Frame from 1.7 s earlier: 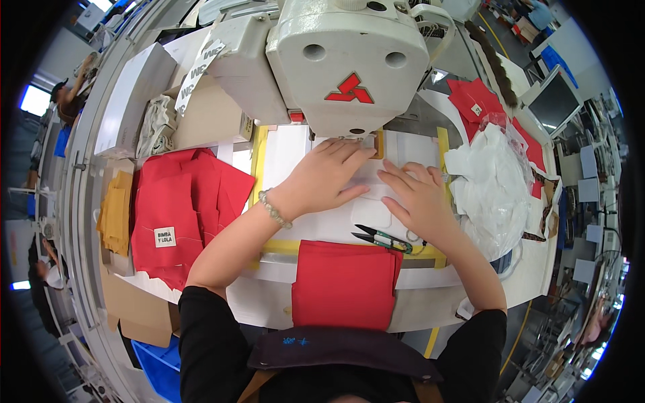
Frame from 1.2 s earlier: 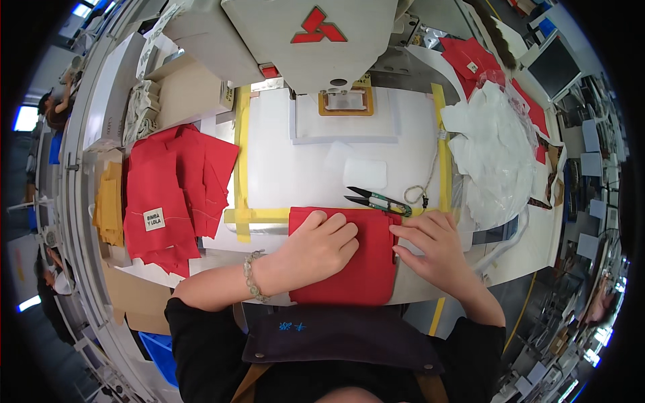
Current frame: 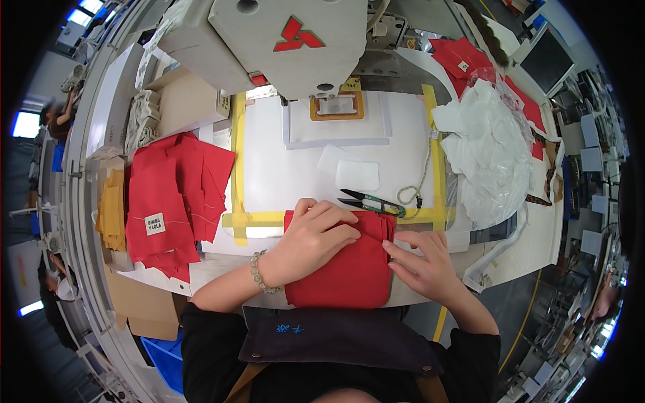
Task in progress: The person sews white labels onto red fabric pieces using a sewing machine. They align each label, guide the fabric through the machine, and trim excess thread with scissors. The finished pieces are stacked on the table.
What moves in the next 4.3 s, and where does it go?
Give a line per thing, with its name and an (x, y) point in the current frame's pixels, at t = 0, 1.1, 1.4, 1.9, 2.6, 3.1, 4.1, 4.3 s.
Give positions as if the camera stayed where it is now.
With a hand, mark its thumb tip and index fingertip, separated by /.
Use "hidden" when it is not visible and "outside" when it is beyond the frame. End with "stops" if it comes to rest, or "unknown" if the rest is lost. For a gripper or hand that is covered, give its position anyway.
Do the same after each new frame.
red fabric piece: (340, 262) (425, 137) (425, 129) (404, 119) (338, 112) (339, 115) stops
left hand: (348, 242)/(355, 233) (421, 196)/(436, 157) (392, 168)/(406, 147) (355, 160)/(366, 149) (300, 145)/(304, 130) (299, 153)/(294, 140) stops
right hand: (396, 265)/(387, 249) (447, 172)/(451, 133) (446, 156)/(449, 124) (425, 144)/(427, 103) (385, 145)/(375, 133) (383, 149)/(375, 137) (399, 145)/(389, 138) (399, 145)/(389, 139)

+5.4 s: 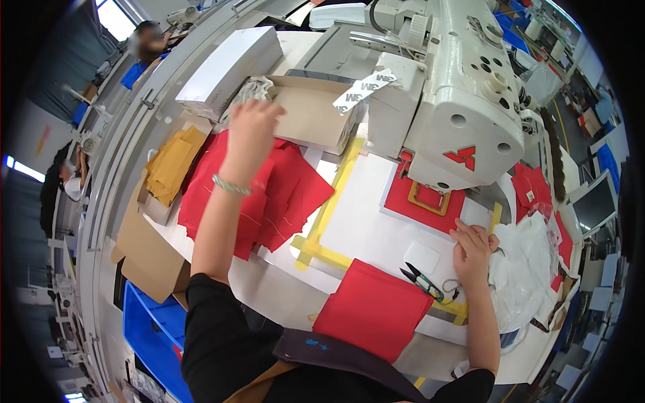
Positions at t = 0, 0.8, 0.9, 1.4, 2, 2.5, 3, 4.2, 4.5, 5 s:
white BIMBA Y LOLA label: hidden hidden (259, 100) (393, 270) (391, 261) (409, 234) (428, 208) (426, 194) stops
left hand: (274, 127)/(283, 118) (249, 114)/(259, 115) (251, 109)/(260, 108) (394, 263)/(399, 271) (380, 268)/(398, 247) (395, 243)/(404, 231) (409, 213)/(415, 208) (405, 218)/(418, 206) (405, 220)/(421, 205) (413, 232)/(429, 207)
right hand: (460, 244)/(453, 234) (459, 241)/(453, 233) (459, 240)/(453, 231) (409, 268)/(412, 237) (399, 277)/(406, 255) (410, 258)/(420, 236) (428, 218)/(427, 208) (427, 207)/(427, 198) (428, 214)/(431, 203) (435, 220)/(437, 207)

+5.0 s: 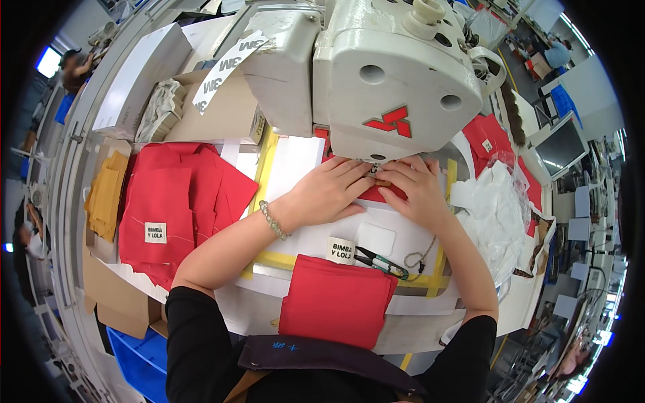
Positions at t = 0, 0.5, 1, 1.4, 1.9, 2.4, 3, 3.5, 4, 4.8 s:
left hand: (360, 210)/(372, 179) (357, 210)/(372, 187) (356, 207)/(362, 186) (357, 201)/(359, 166) (363, 200)/(356, 165) (347, 197)/(344, 162) (354, 213)/(364, 181) (349, 209)/(356, 171) (351, 203)/(344, 153) (354, 203)/(340, 156)
right hand: (382, 191)/(382, 177) (389, 187)/(388, 177) (387, 184)/(382, 172) (384, 185)/(378, 169) (389, 178)/(385, 166) (400, 175)/(394, 168) (391, 189)/(381, 179) (404, 176)/(394, 166) (380, 191)/(365, 177) (389, 193)/(369, 173)

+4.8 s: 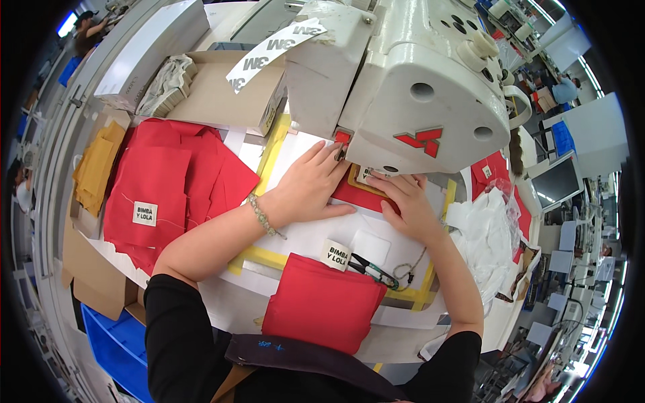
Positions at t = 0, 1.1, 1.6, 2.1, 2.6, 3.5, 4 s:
white BIMBA Y LOLA label: (374, 176) (373, 175) (371, 174) (370, 174) (367, 172) (362, 170) (357, 174)
left hand: (352, 210)/(345, 161) (354, 209)/(346, 158) (354, 209)/(347, 158) (351, 210)/(347, 158) (344, 192)/(346, 148) (338, 197)/(337, 150) (333, 205)/(330, 156)
right hand: (387, 204)/(371, 182) (385, 202)/(369, 182) (384, 198)/(368, 183) (383, 201)/(366, 184) (383, 191)/(366, 170) (383, 202)/(373, 185) (382, 211)/(374, 203)

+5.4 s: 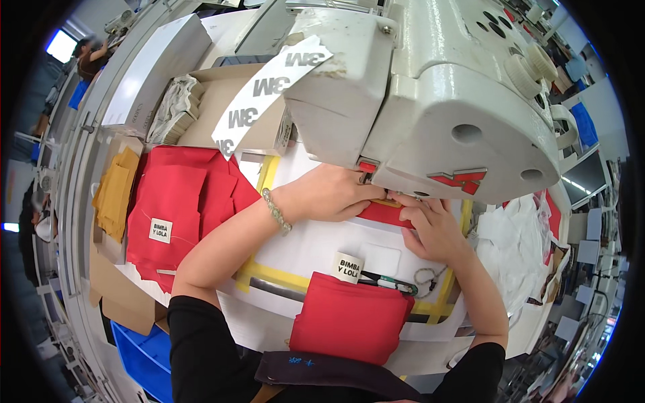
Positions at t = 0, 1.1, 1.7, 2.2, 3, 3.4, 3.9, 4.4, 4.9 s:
red fabric piece: (390, 199) (390, 199) (390, 199) (390, 199) (390, 199) (390, 199) (390, 199) (390, 199) (403, 203)
white BIMBA Y LOLA label: (393, 192) (377, 185) (377, 184) (389, 190) (389, 192) (386, 188) (390, 188) (393, 189) (396, 190)
left hand: (366, 203)/(380, 194) (351, 199)/(353, 181) (352, 196)/(350, 186) (361, 203)/(372, 192) (362, 199)/(379, 193) (356, 198)/(374, 191) (348, 182)/(356, 175) (335, 188)/(341, 169) (343, 208)/(358, 200)
right hand: (406, 226)/(405, 218) (407, 229)/(406, 220) (407, 228)/(405, 217) (406, 227)/(404, 218) (401, 226)/(399, 216) (398, 225)/(396, 216) (405, 209)/(406, 200) (399, 210)/(403, 196) (429, 230)/(424, 220)

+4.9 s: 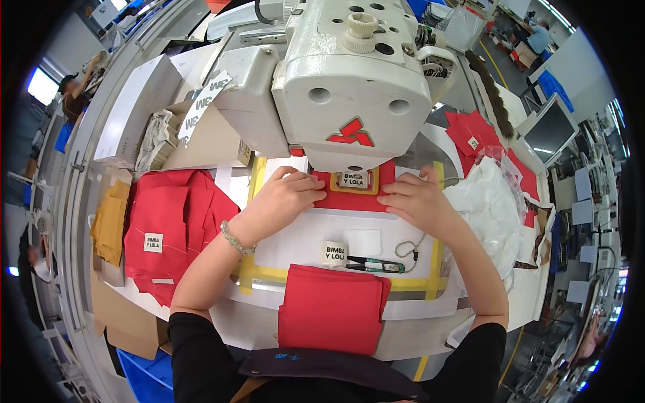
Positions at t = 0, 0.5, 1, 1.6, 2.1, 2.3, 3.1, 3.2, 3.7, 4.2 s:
red fabric piece: (353, 184) (351, 179) (332, 194) (321, 197) (311, 196) (276, 197) (249, 229) (246, 227) (232, 235) (307, 286)
white BIMBA Y LOLA label: (354, 179) (354, 180) (336, 205) (329, 210) (323, 208) (298, 205) (267, 237) (265, 233) (264, 224) (320, 301)
green and black thread snips: (375, 265) (375, 265) (375, 265) (369, 263) (389, 260) (396, 231) (344, 200) (352, 202) (360, 204) (360, 204)
left hand: (309, 204)/(320, 194) (323, 208)/(325, 197) (299, 228)/(307, 217) (290, 237)/(302, 224) (283, 230)/(291, 222) (282, 234)/(286, 231) (247, 262)/(253, 257) (240, 250)/(244, 245) (217, 247)/(217, 242) (286, 352)/(269, 332)
right hand: (394, 211)/(386, 202) (390, 200)/(388, 197) (381, 235)/(372, 224) (381, 279)/(386, 266) (395, 263)/(391, 252) (398, 240)/(395, 221) (346, 207)/(338, 189) (350, 206)/(344, 187) (338, 187)/(287, 234) (363, 277)/(338, 264)

